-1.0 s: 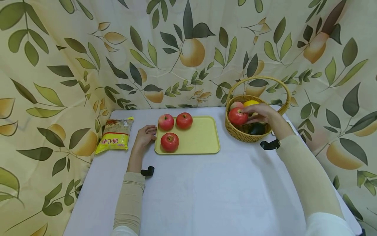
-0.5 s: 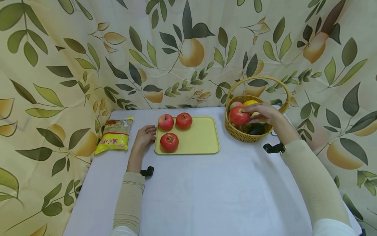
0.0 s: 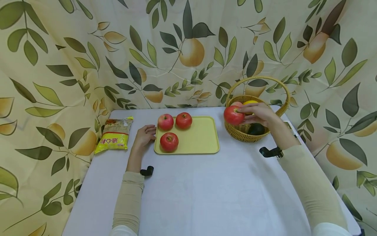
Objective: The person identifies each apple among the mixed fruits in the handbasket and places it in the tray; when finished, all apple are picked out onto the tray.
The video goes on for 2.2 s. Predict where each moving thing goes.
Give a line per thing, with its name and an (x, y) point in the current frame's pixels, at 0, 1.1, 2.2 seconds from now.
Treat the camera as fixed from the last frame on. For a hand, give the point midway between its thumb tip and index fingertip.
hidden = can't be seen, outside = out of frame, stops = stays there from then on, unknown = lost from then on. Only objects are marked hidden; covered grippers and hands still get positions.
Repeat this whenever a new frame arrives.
red apple: (234, 115) (203, 124) (192, 135)
right hand: (245, 109) (215, 118) (202, 128)

